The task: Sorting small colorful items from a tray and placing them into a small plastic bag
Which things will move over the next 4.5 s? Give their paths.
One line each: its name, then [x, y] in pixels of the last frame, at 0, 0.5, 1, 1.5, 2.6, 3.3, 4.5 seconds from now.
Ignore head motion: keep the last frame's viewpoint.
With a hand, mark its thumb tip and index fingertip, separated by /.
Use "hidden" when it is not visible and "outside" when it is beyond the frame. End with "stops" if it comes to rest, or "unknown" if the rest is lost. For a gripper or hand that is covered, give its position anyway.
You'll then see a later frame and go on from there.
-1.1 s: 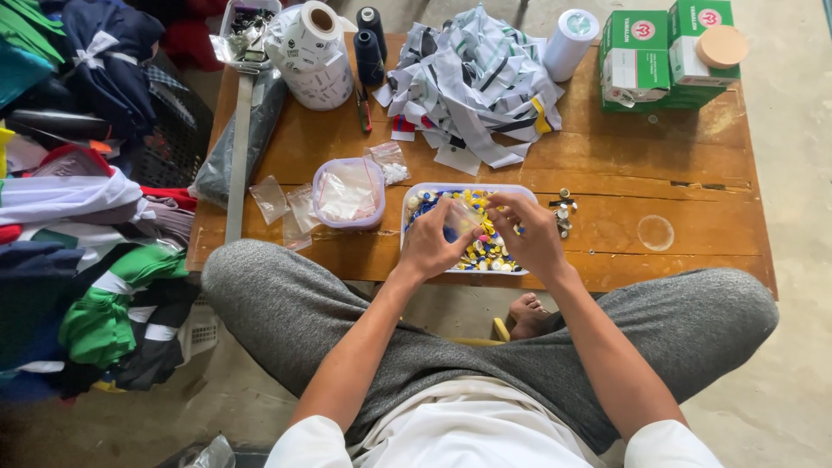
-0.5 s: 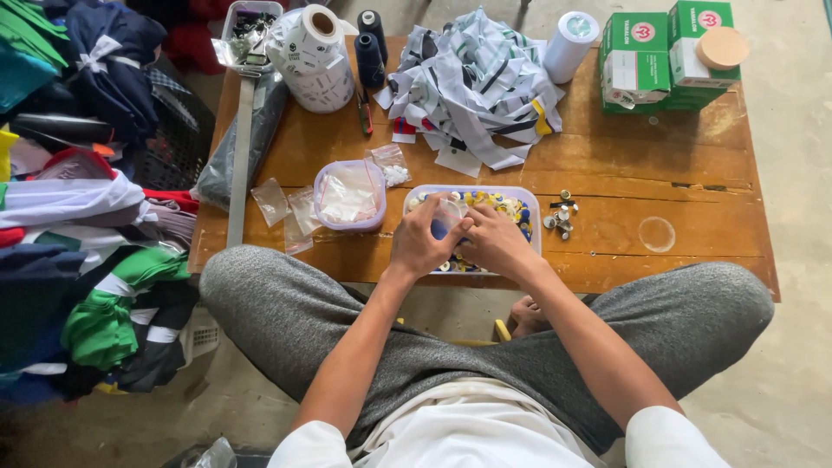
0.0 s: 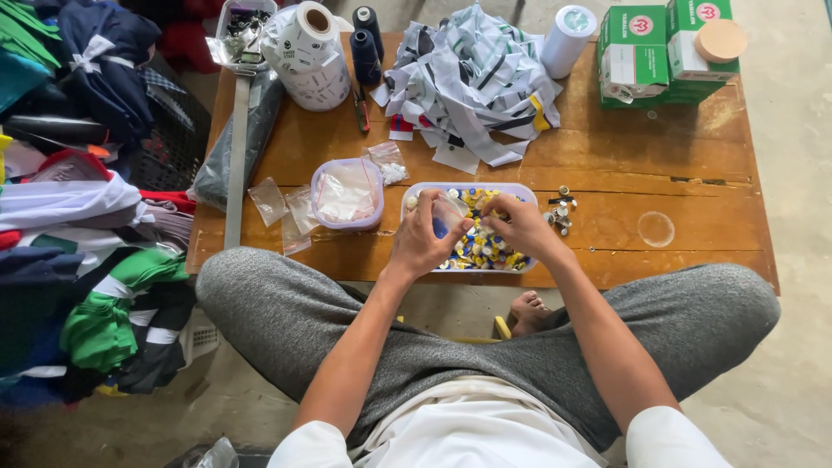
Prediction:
small clear plastic bag: [446, 216] [446, 215] [456, 219] [461, 221] [466, 229] [446, 214] [449, 216]
left hand: [469, 223]/[441, 199] [468, 222]/[444, 199] [474, 224]/[456, 206] [481, 232]/[462, 211] [478, 235]/[469, 219] [467, 216]/[453, 197] [469, 219]/[455, 201]
right hand: [483, 223]/[482, 210] [488, 211]/[485, 202] [493, 222]/[492, 209] [499, 226]/[494, 217] [489, 213]/[485, 203] [456, 249]/[456, 241] [498, 215]/[480, 202]

